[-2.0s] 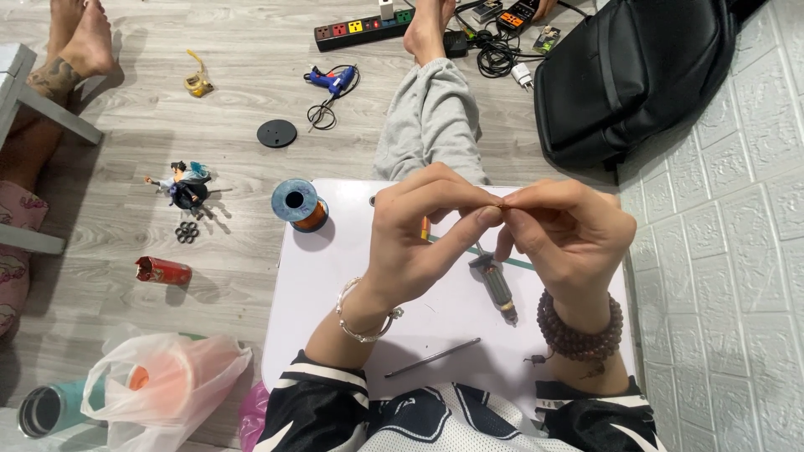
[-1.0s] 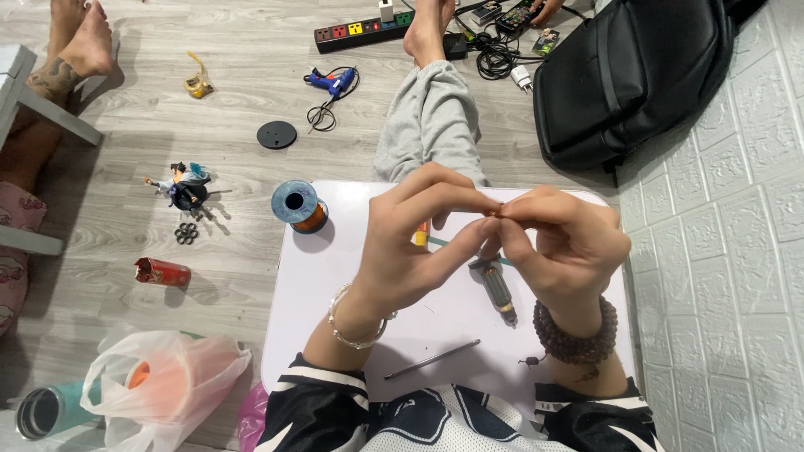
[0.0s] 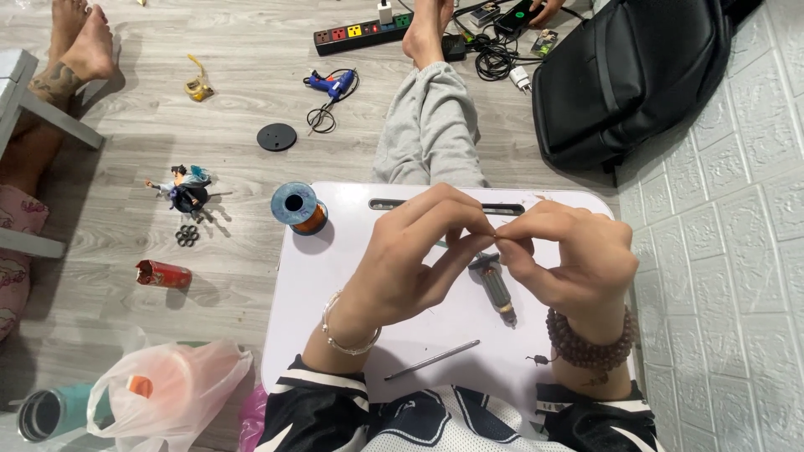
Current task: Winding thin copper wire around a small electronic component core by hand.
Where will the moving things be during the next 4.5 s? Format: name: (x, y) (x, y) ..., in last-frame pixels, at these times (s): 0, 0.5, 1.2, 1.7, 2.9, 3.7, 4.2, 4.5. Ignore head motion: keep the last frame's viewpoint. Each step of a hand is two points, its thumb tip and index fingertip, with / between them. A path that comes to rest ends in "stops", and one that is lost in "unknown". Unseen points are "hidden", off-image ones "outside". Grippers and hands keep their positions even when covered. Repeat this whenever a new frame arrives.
small copper wire coil: (495, 236) (501, 230) (500, 227) (493, 225) (502, 222) (504, 212) (493, 196) (498, 207)
left hand: (486, 244)/(483, 234) (496, 242)/(494, 229) (491, 241)/(489, 226) (486, 235)/(482, 223) (494, 233)/(490, 223) (501, 227)/(498, 208) (488, 213)/(487, 203) (494, 215)/(498, 208)
right hand: (496, 244)/(505, 232) (504, 244)/(513, 229) (504, 239)/(508, 226) (504, 237)/(513, 215) (513, 232)/(515, 224) (514, 223)/(519, 216) (518, 212)/(521, 195) (508, 207)/(504, 202)

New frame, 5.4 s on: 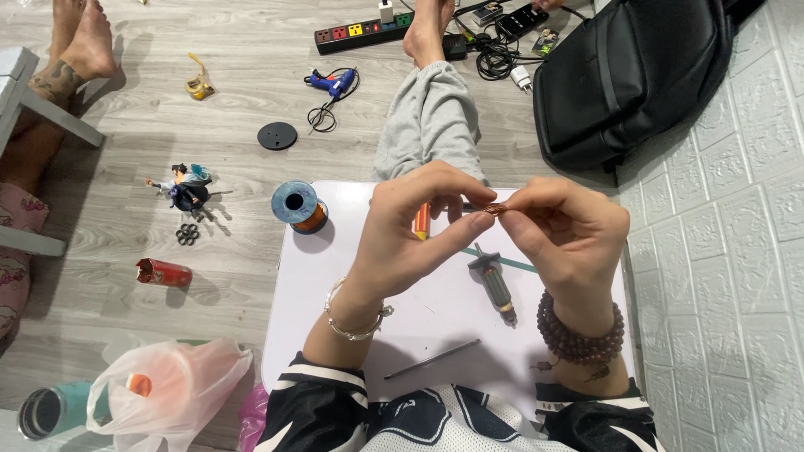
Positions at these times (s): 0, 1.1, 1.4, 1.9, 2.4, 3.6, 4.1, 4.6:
small copper wire coil: (495, 210) (498, 213) (494, 220) (493, 220) (504, 217) (501, 227) (492, 224) (494, 217)
left hand: (488, 216)/(492, 195) (489, 217)/(493, 211) (484, 222)/(487, 217) (484, 225)/(487, 214) (495, 222)/(499, 209) (489, 226)/(493, 224) (482, 223)/(486, 222) (486, 217)/(496, 211)
right hand: (502, 214)/(499, 214) (493, 207)/(502, 213) (491, 217)/(496, 219) (485, 216)/(491, 218) (493, 217)/(501, 220) (500, 219)/(511, 230) (503, 219)/(512, 226) (501, 224)/(502, 215)

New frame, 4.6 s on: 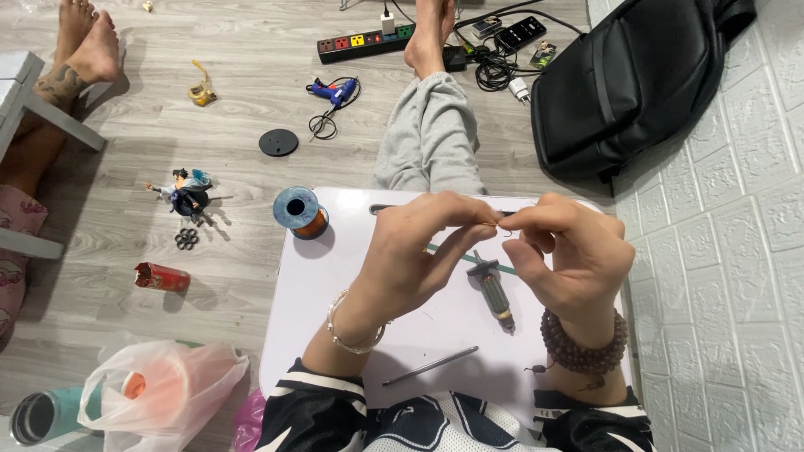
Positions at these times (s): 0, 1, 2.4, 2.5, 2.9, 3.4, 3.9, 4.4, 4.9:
small copper wire coil: (495, 226) (488, 241) (496, 228) (496, 228) (494, 229) (493, 230) (491, 232) (485, 232) (492, 229)
left hand: (488, 226)/(498, 221) (478, 241)/(482, 234) (483, 229)/(490, 230) (482, 228)/(488, 230) (482, 230)/(491, 227) (478, 232)/(484, 228) stops
right hand: (502, 233)/(503, 224) (486, 243)/(489, 243) (500, 227)/(499, 236) (501, 227)/(499, 236) (500, 227)/(501, 238) (504, 228)/(507, 240) (502, 234)/(500, 227) (487, 237)/(488, 235) (487, 231)/(495, 231)

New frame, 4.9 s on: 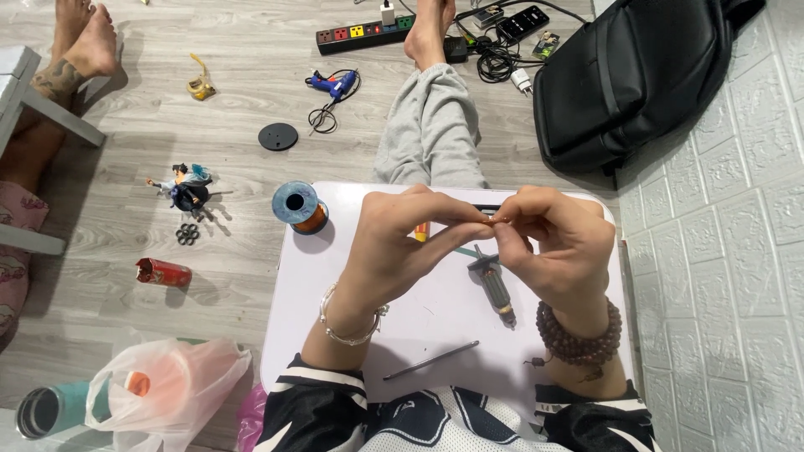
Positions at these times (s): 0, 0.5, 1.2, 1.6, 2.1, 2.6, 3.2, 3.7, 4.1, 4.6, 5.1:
small copper wire coil: (492, 222) (500, 218) (519, 226) (515, 220) (507, 216) (491, 208) (493, 204) (508, 216) (499, 222) (501, 225) (507, 247)
left hand: (477, 230)/(479, 223) (489, 225)/(495, 217) (516, 235)/(518, 212) (506, 228)/(507, 211) (497, 215)/(500, 210) (489, 206)/(495, 200) (492, 191)/(498, 191) (502, 216)/(505, 212) (499, 217)/(501, 209) (498, 225)/(499, 220) (502, 240)/(503, 245)
right hand: (487, 224)/(495, 225) (504, 226)/(510, 225) (520, 220)/(526, 220) (508, 218)/(510, 221) (518, 210)/(513, 234) (486, 210)/(487, 231) (494, 201)/(495, 225) (530, 208)/(521, 200) (505, 217)/(509, 211) (507, 222)/(513, 218) (513, 244)/(515, 247)

